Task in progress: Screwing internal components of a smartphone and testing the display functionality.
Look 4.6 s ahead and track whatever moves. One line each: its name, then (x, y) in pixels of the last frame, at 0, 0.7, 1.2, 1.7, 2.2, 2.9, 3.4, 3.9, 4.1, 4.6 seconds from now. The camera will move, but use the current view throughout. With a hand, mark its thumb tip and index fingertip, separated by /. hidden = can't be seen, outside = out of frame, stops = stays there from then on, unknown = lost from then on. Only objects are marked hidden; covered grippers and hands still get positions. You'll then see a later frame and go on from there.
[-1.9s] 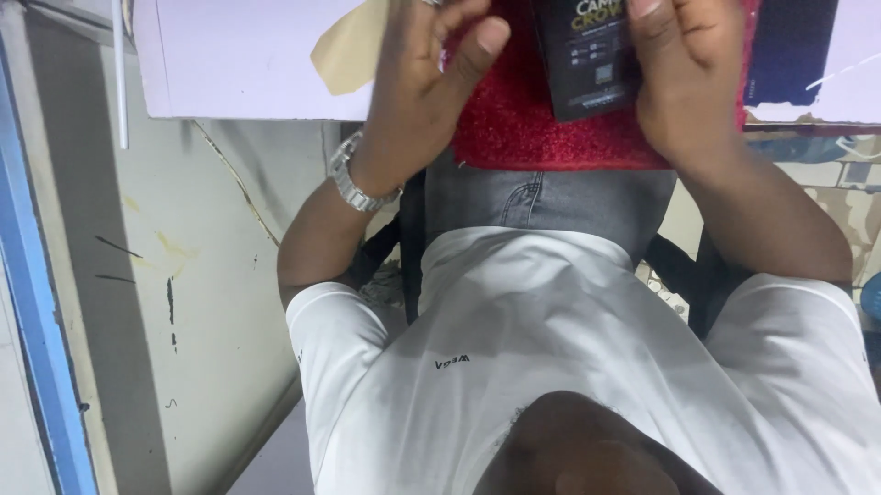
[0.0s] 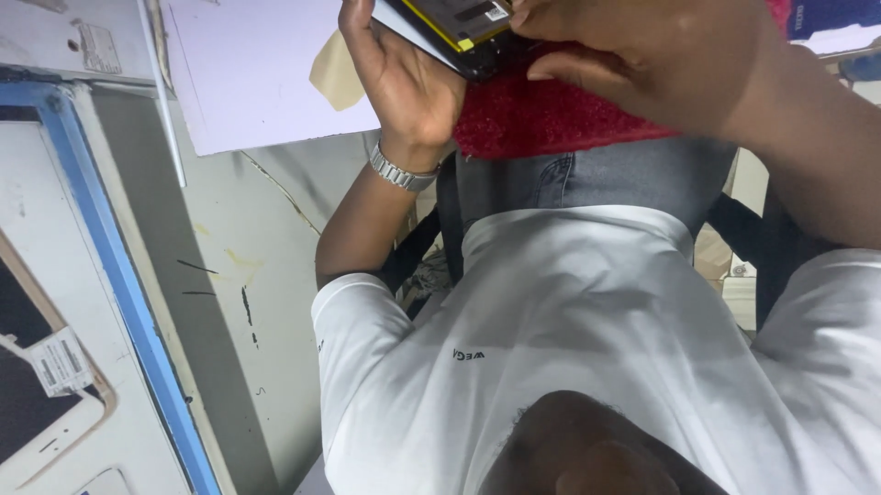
smartphone with exposed battery: (447, 19) outside outside outside (425, 6) outside outside outside outside outside
left hand: outside outside outside outside outside outside outside outside outside (474, 13)/outside
right hand: (535, 71)/(531, 18) (530, 38)/(530, 11) (545, 21)/outside (527, 34)/(527, 10) (516, 79)/(524, 29) (498, 67)/outside outside outside outside outside

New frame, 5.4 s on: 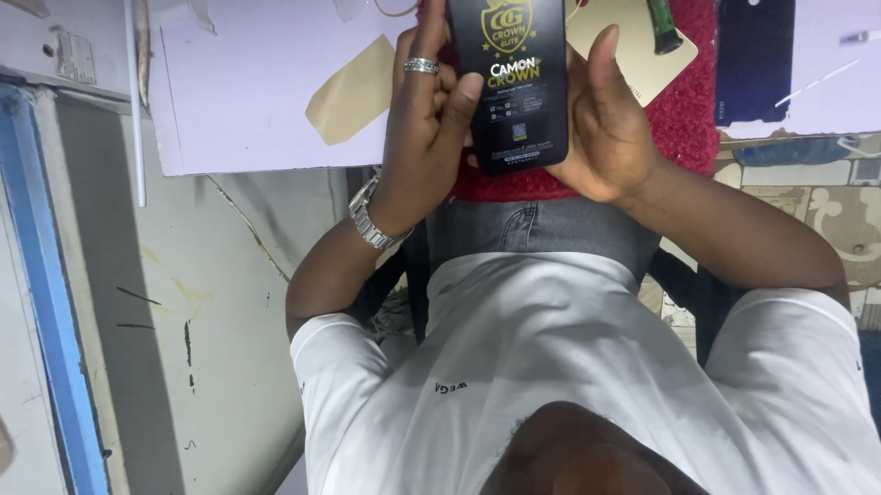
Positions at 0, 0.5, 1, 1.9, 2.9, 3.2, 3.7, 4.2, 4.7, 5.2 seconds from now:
smartphone with exposed battery: (509, 66) (550, 21) (549, 32) (516, 47) (504, 50) (503, 47) (505, 46) (497, 42) (487, 26) (490, 29)
left hand: (474, 78)/outside (527, 104)/(558, 97) (519, 91)/(556, 110) (490, 93)/(468, 20) (468, 86)/(467, 44) (466, 87)/(456, 29) (464, 93)/(463, 33) (460, 77)/(456, 22) (442, 69)/(437, 19) (447, 69)/(445, 16)
right hand: (611, 34)/(484, 32) (661, 3)/outside (600, 51)/outside (527, 101)/(518, 19) (521, 108)/(504, 42) (505, 146)/(498, 46) (536, 68)/(497, 53) (533, 70)/(507, 40) (498, 123)/(483, 53) (495, 118)/(483, 60)

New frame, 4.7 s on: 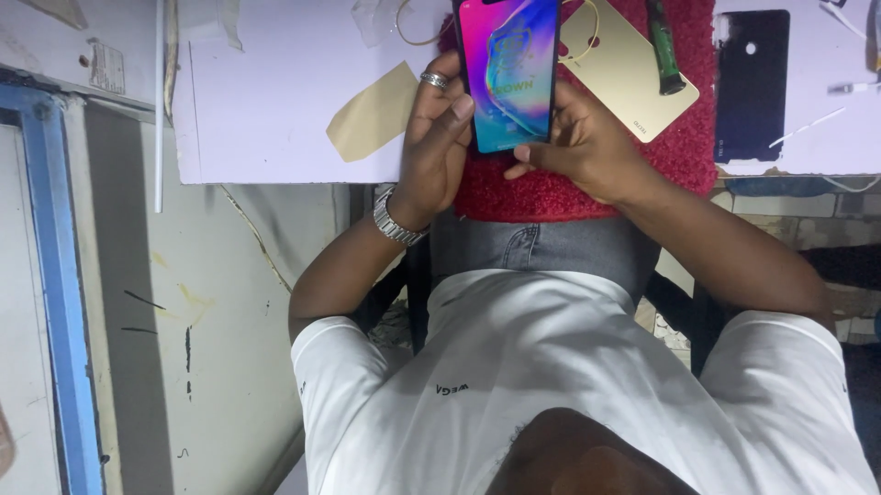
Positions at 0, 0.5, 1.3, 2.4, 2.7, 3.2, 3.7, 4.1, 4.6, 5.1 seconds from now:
smartphone with exposed battery: (508, 66) (511, 69) (511, 73) (516, 75) (519, 78) (511, 76) (509, 75) (499, 72) (493, 77) (489, 73)
left hand: (465, 103)/(462, 57) (470, 103)/(470, 55) (470, 107)/(468, 59) (483, 121)/(473, 61) (495, 126)/(480, 65) (498, 116)/(474, 57) (497, 114)/(473, 55) (486, 105)/(457, 50) (478, 99)/(454, 44) (485, 100)/(451, 45)
right hand: (513, 153)/(503, 89) (511, 149)/(502, 95) (543, 116)/(515, 86) (518, 154)/(530, 71) (537, 128)/(530, 77) (509, 176)/(515, 93) (510, 172)/(517, 104) (509, 184)/(543, 58) (508, 171)/(541, 51) (514, 170)/(541, 53)

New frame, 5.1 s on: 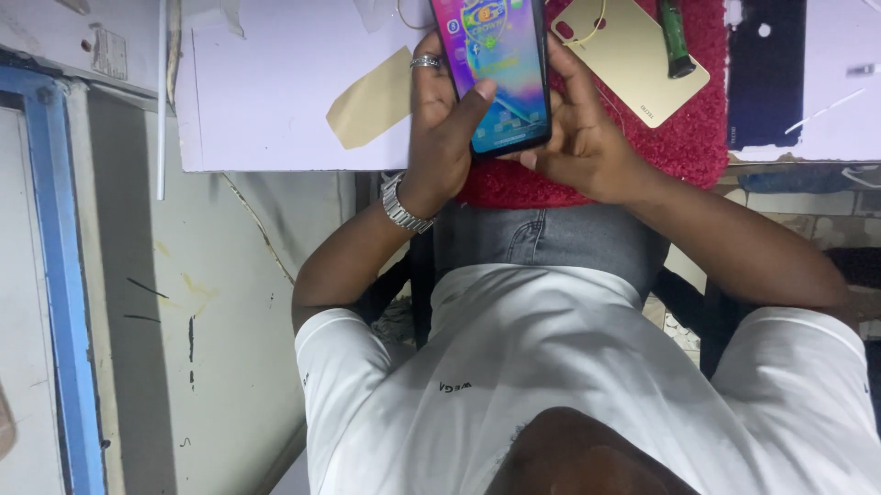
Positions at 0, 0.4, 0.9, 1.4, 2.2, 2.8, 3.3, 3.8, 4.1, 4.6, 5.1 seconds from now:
smartphone with exposed battery: (493, 58) (496, 61) (506, 74) (510, 74) (500, 103) (495, 110) (466, 119) (483, 124) (473, 115) (470, 103) (499, 100)
left hand: (489, 85)/(455, 30) (492, 94)/(462, 33) (498, 119)/(471, 65) (500, 122)/(477, 69) (484, 87)/(487, 73) (475, 89)/(478, 73) (443, 91)/(501, 67) (462, 95)/(525, 82) (444, 85)/(499, 70) (501, 132)/(439, 128) (513, 137)/(476, 60)
right hand: (519, 159)/(546, 36) (515, 167)/(549, 47) (513, 166)/(542, 62) (515, 168)/(542, 69) (523, 188)/(536, 62) (521, 186)/(536, 69) (519, 173)/(539, 145) (540, 175)/(526, 183) (527, 160)/(531, 169) (498, 193)/(553, 64) (530, 180)/(525, 79)

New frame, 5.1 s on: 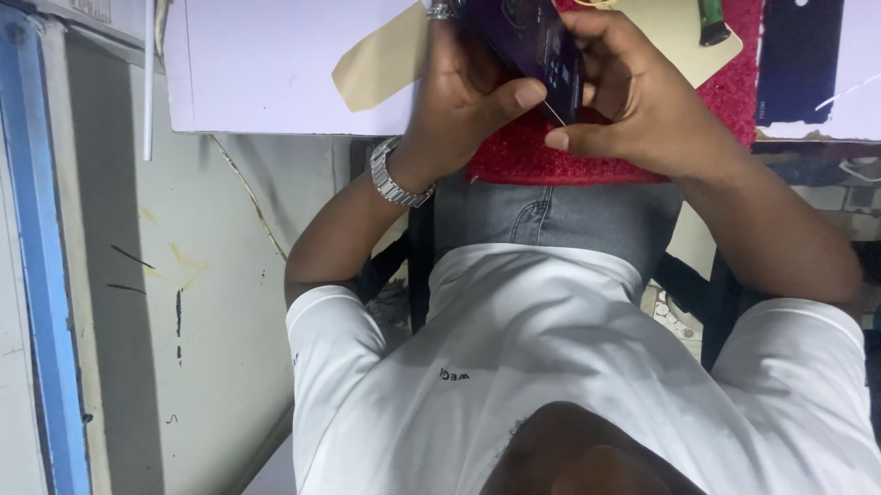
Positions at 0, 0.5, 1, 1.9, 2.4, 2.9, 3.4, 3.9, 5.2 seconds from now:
smartphone with exposed battery: (523, 48) (531, 51) (531, 43) (514, 43) (572, 32) (571, 80) (567, 93) (529, 64) (527, 44)
left hand: (536, 90)/(500, 1) (542, 135)/outside (546, 127)/outside (521, 119)/outside (486, 50)/outside (575, 144)/(589, 53) (581, 144)/(585, 33) (537, 133)/outside (549, 116)/outside
right hand: (550, 141)/(553, 25) (547, 152)/(576, 18) (550, 140)/(565, 25) (534, 138)/outside (592, 123)/outside (596, 153)/(625, 18) (578, 161)/(629, 23) (634, 126)/(625, 109) unknown

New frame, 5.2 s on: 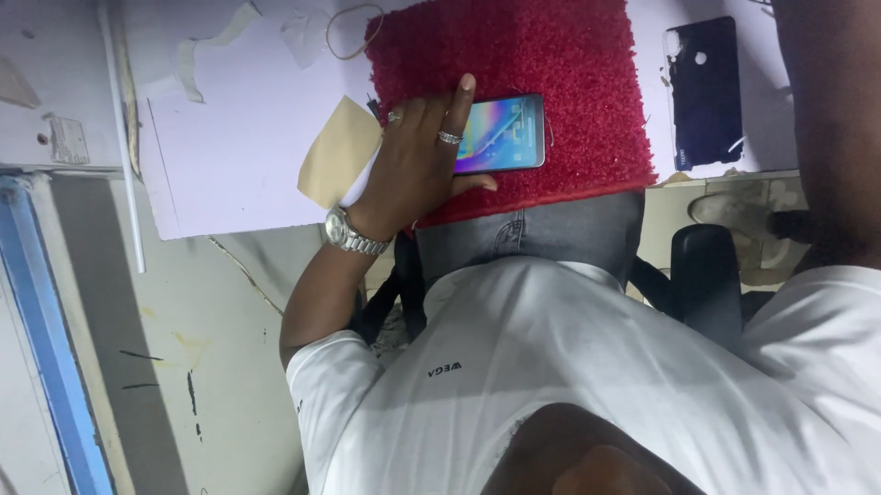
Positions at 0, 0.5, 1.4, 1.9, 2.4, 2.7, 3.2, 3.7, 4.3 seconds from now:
smartphone with exposed battery: (471, 135) (469, 131) (472, 136) (469, 135) (460, 137) (485, 139) (492, 82) (432, 108) (436, 130)
gold phone back cover: (573, 75) (573, 75) (328, 43) (349, 72) stops
left hand: (502, 186)/(466, 84) (500, 186)/(467, 82) (490, 185)/(460, 82) (493, 186)/(460, 82) (500, 188)/(426, 75) (518, 191)/(442, 65) (359, 122)/(340, 42) (352, 114)/(410, 54) (356, 128)/(433, 73)

